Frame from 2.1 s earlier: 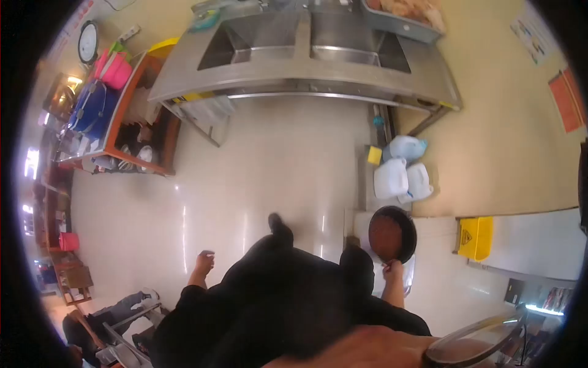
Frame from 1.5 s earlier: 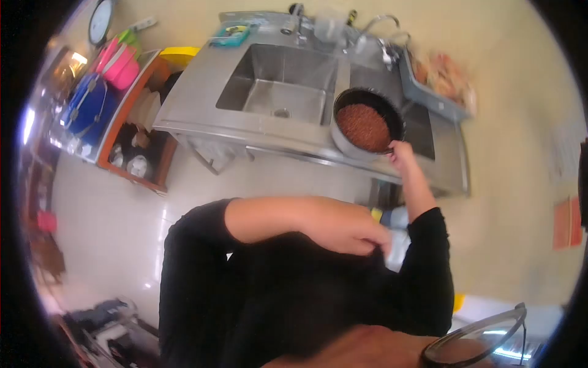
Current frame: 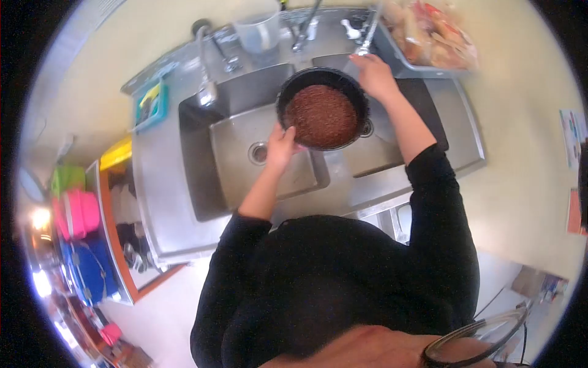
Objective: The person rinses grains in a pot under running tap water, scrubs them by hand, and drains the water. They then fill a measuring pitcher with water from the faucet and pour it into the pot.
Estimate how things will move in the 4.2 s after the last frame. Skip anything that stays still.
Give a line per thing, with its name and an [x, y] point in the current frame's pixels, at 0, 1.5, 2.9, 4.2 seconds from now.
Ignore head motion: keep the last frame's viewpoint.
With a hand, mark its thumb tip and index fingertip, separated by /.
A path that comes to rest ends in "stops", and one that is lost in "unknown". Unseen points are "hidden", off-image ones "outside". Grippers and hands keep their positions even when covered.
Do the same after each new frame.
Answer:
black pot of red grains: [322, 109] [333, 101] [328, 107] [331, 106]
left hand: [293, 128]/[291, 122] [305, 118]/[302, 106] [297, 120]/[292, 108] [298, 116]/[298, 104]
right hand: [363, 71]/[353, 57] [328, 91]/[335, 90] [317, 111]/[319, 111] [358, 78]/[368, 69]

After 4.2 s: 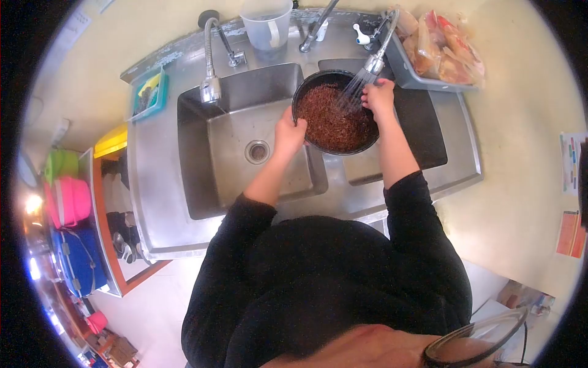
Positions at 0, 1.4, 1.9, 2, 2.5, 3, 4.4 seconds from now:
left hand: [303, 120]/[303, 108] [281, 127]/[271, 121] [269, 151]/[262, 141] [267, 154]/[261, 141] [267, 152]/[265, 130] [346, 250]/[347, 211] outside
right hand: [366, 86]/[376, 78] [385, 85]/[361, 74] [347, 95]/[341, 88] [344, 96]/[337, 93] [318, 145]/[324, 107] [360, 227]/[378, 208] outside

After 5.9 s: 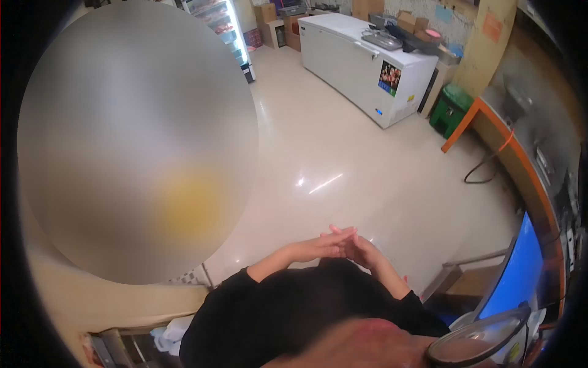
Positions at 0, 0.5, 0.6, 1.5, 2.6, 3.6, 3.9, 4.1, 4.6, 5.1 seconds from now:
clear measuring pitcher with blue markings: hidden hidden hidden [389, 24] [389, 24] [379, 6] outside [334, 1] [315, 4] [318, 29]
left hand: [338, 250]/[354, 229] [286, 108]/[293, 114] [274, 105]/[276, 109] [268, 75]/[266, 77] [281, 46]/[281, 47] [307, 35]/[307, 38] [297, 38]/[296, 40] [288, 40]/[287, 42] [302, 52]/[301, 54] [327, 74]/[326, 77]
right hand: [356, 233]/[330, 229] [292, 107]/[287, 128] [284, 106]/[285, 121] [333, 87]/[334, 89] [352, 11]/[353, 12] [374, 10]/[376, 11] [348, 2]/[352, 2] [329, 4]/[334, 3] [304, 10]/[307, 11] [294, 40]/[296, 36]

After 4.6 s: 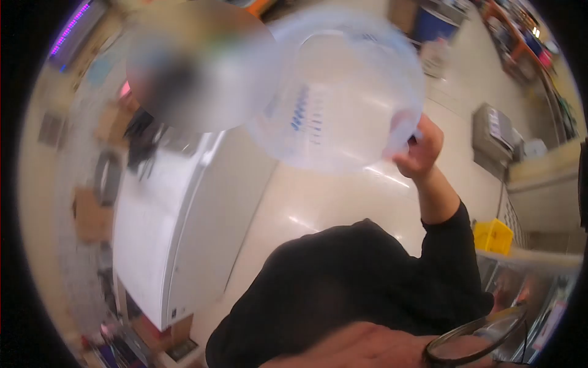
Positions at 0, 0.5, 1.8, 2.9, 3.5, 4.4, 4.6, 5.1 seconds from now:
clear measuring pitcher with blue markings: [333, 90] [484, 45] [514, 60] [556, 84] [578, 143] [578, 152] stops
left hand: [269, 266]/[271, 266] [331, 167]/[329, 171] [458, 40]/[454, 42] [526, 60]/[526, 64] unknown
right hand: [389, 144]/[396, 118] [507, 74]/[504, 75] [520, 65]/[518, 68] [557, 85]/[555, 85] [577, 140]/[577, 141] [577, 120]/[577, 121] [574, 118]/[574, 119] [569, 119]/[569, 122]

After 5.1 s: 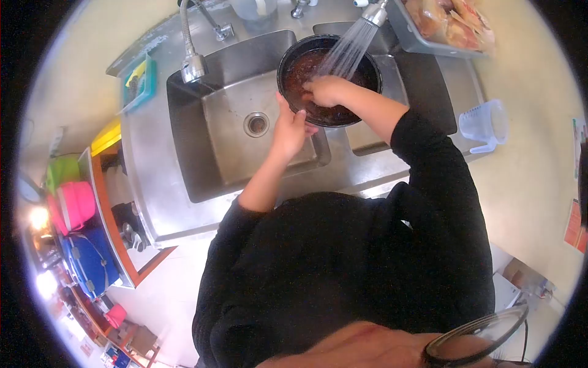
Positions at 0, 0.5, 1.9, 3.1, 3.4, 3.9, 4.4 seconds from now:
right hand: [304, 99]/[305, 89] [330, 80]/[332, 76] [298, 92]/[307, 93] [325, 83]/[329, 84] [326, 88]/[329, 90] [307, 84]/[304, 91] [313, 75]/[316, 72]

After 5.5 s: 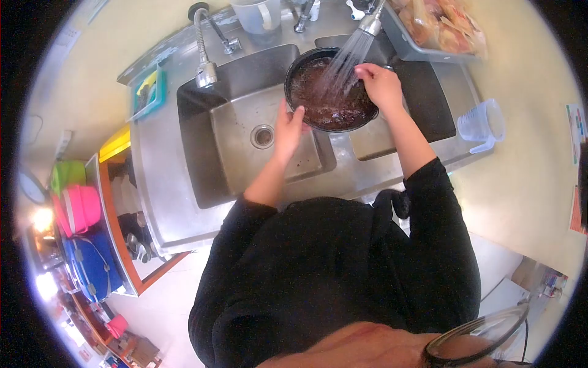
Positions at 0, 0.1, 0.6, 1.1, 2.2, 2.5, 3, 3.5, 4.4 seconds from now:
black pot of red grains: [333, 90] [333, 90] [319, 100] [269, 136] [264, 158] [266, 158] stops
left hand: [301, 108]/[286, 97] [298, 101]/[284, 93] [277, 104]/[274, 89] [224, 141]/[222, 128] [215, 151]/[215, 134] [218, 148]/[215, 130] [218, 143]/[216, 125] [223, 141]/[221, 123] [228, 136]/[227, 120]
right hand: [364, 72]/[362, 67] [374, 71]/[377, 66] [363, 93]/[364, 88] [317, 122]/[315, 114] [313, 149]/[305, 138] [315, 150]/[307, 141] [315, 149]/[306, 141] [318, 153]/[308, 145] [320, 157]/[310, 149]

